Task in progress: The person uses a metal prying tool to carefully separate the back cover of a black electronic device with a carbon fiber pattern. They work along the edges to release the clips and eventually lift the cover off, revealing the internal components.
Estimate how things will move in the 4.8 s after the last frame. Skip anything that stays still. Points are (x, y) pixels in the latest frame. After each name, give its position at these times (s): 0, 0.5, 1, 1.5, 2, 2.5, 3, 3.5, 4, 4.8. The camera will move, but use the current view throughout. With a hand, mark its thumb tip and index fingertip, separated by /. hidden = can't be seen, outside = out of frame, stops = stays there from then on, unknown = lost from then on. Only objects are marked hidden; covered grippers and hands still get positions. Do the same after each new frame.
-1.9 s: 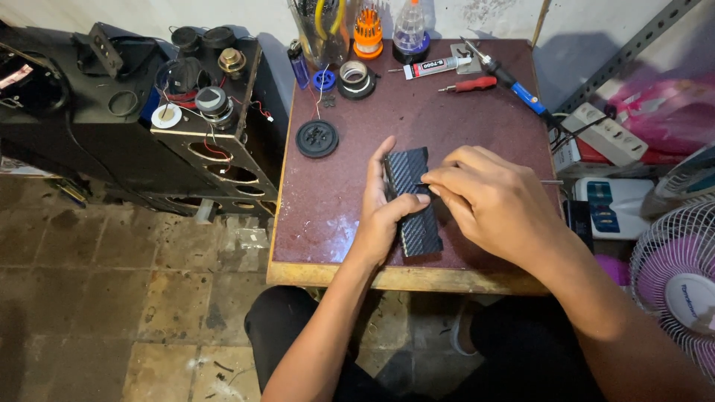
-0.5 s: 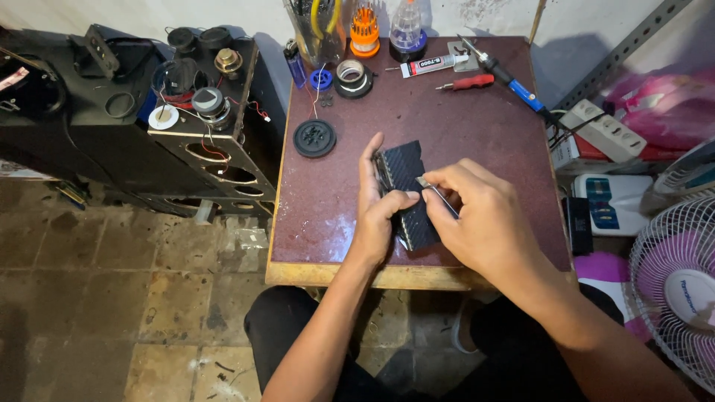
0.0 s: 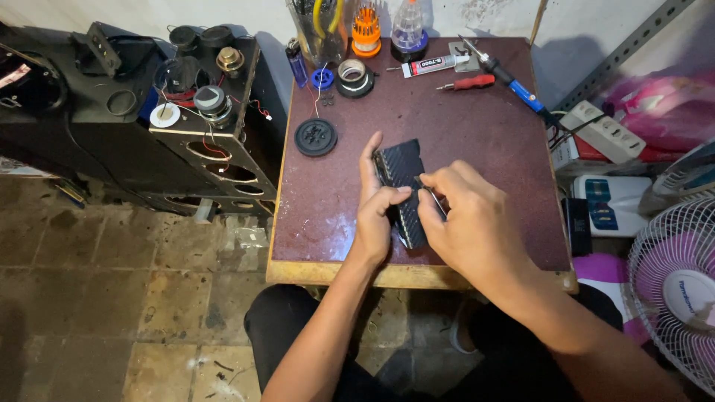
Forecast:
slim metal prying tool: (441, 209) (436, 210) (435, 211) (435, 209) (434, 210) (434, 211) (436, 213) (437, 217) (438, 221) (442, 231)
right hand: (423, 192)/(423, 181) (420, 194)/(418, 183) (422, 195)/(421, 184) (420, 195)/(418, 183) (424, 198)/(422, 189) (424, 202)/(422, 193) (425, 206)/(424, 198) (427, 208)/(426, 203) (428, 213)/(427, 207) (430, 222)/(430, 219)

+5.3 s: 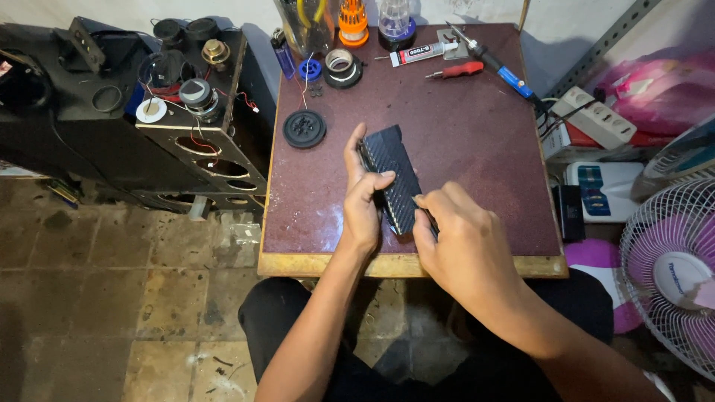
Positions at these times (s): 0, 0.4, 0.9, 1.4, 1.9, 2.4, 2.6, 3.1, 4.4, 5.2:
slim metal prying tool: (433, 223) (434, 227) (435, 231) (436, 231) (438, 234) (441, 235) (441, 236) (445, 241) (445, 224) (435, 220)
left hand: (383, 180)/(358, 127) (380, 178)/(357, 126) (382, 178)/(357, 127) (380, 177)/(355, 127) (383, 180)/(357, 127) (386, 182)/(358, 128) (386, 181)/(358, 126) (388, 182)/(357, 128) (379, 186)/(345, 126) (380, 183)/(338, 127)
right hand: (421, 215)/(421, 210) (422, 220)/(421, 213) (424, 224)/(423, 216) (425, 226)/(422, 216) (423, 225)/(424, 217) (425, 224)/(424, 215) (423, 224)/(424, 215) (425, 225)/(424, 216) (420, 202)/(418, 193) (418, 198)/(416, 195)

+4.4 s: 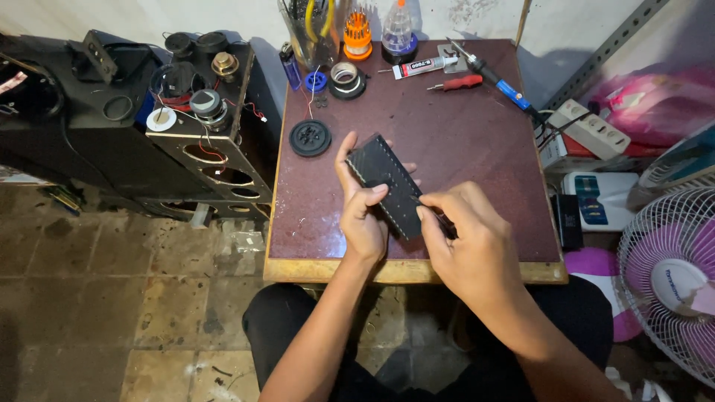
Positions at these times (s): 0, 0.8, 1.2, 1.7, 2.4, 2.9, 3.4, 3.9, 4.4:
slim metal prying tool: (449, 229) (439, 226) (435, 221) (428, 215) (426, 215) (427, 216) (458, 221) (448, 229) (453, 232)
left hand: (384, 193)/(352, 136) (385, 189)/(345, 136) (388, 189)/(346, 135) (390, 191)/(346, 134) (385, 189)/(341, 134) (384, 189)/(339, 134) (394, 172)/(361, 139) (401, 173)/(366, 139) (394, 167)/(357, 136)
right hand: (425, 208)/(423, 199) (422, 204)/(420, 201) (419, 202)/(419, 199) (416, 200)/(415, 194) (421, 207)/(421, 207) (420, 212)/(422, 214) (442, 200)/(436, 185) (425, 202)/(421, 190) (428, 202)/(424, 191)

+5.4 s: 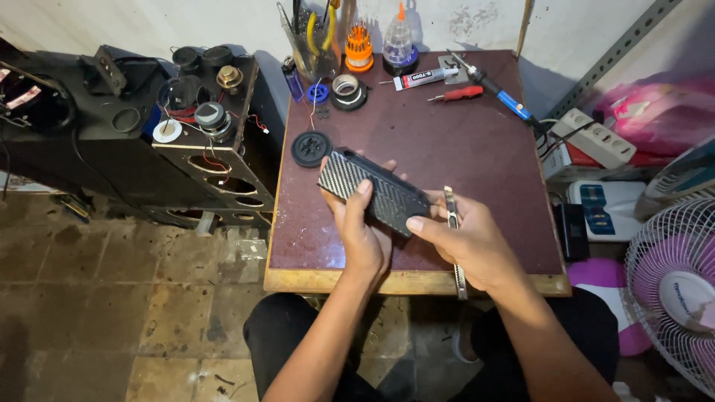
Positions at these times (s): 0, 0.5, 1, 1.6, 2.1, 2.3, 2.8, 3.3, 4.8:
black carbon-fiber-patterned device: (374, 192) (410, 194) (431, 194) (431, 195) (431, 195) (430, 196) (427, 196) (427, 196) (405, 200)
slim metal prying tool: (456, 242) (482, 231) (506, 226) (507, 225) (511, 227) (510, 228) (508, 227) (507, 225) (482, 207)
left hand: (367, 183)/(325, 156) (404, 195)/(339, 159) (384, 192)/(365, 161) (380, 193)/(364, 161) (380, 199)/(363, 160) (379, 200)/(363, 158) (377, 201)/(365, 158) (380, 205)/(364, 158) (412, 209)/(394, 179)
right hand: (410, 223)/(412, 199) (454, 211)/(444, 185) (483, 215)/(477, 188) (483, 217)/(476, 192) (481, 224)/(482, 188) (482, 226)/(484, 186) (475, 227)/(478, 187) (474, 226)/(475, 184) (444, 198)/(436, 185)

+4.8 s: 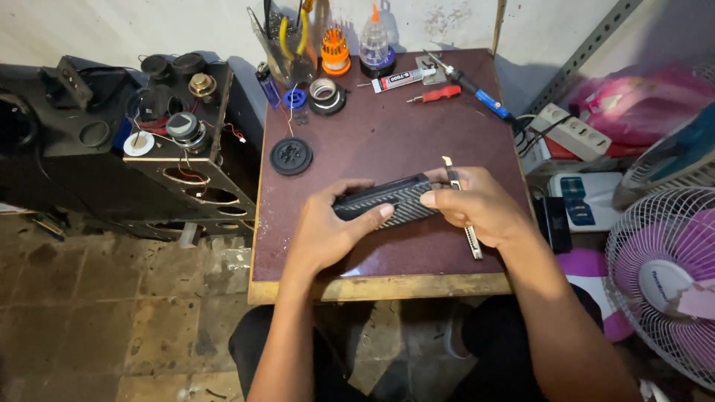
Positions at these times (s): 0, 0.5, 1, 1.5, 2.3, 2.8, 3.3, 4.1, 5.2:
black carbon-fiber-patterned device: (385, 204) (376, 197) stops
slim metal prying tool: (463, 208) (459, 205) (457, 215) (440, 229) (429, 231) (440, 245) (439, 247) (438, 249) (462, 228)
left hand: (392, 214)/(373, 184) (384, 202)/(359, 182) (386, 205)/(360, 179) (387, 205)/(359, 179) (386, 204)/(360, 178) stops
right hand: (424, 200)/(416, 187) (439, 159)/(425, 167) (431, 200)/(424, 185) (417, 210)/(412, 196) (411, 214)/(405, 205) (420, 213)/(415, 200) (421, 213)/(415, 199) (419, 213)/(414, 203) (433, 208)/(425, 189)

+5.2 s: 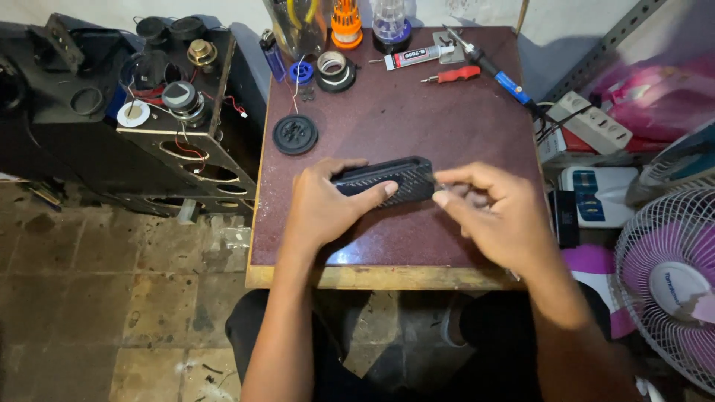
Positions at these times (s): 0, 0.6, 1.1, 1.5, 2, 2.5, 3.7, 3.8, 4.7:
black carbon-fiber-patterned device: (382, 183) (380, 180) (373, 158) stops
slim metal prying tool: (475, 221) (455, 186) (439, 197) (457, 211) (437, 218) hidden hidden hidden (461, 230)
left hand: (391, 195)/(365, 166) (374, 162)/(348, 136) (389, 170)/(316, 117) (384, 169)/(311, 126) (391, 170)/(317, 124) (391, 171)/(318, 123) (393, 167)/(322, 119) stops
right hand: (446, 198)/(438, 178) (416, 212)/(423, 162) (390, 214)/(423, 175) (436, 190)/(422, 165) (420, 200)/(408, 190) (419, 202)/(407, 190) (416, 203)/(404, 192) (416, 203)/(404, 192) (424, 208)/(411, 195)

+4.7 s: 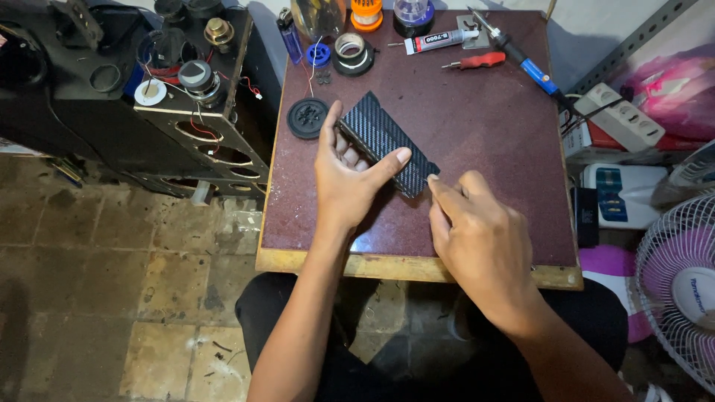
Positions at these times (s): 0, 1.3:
right hand: (441, 198)/(427, 185) (440, 214)/(431, 202)

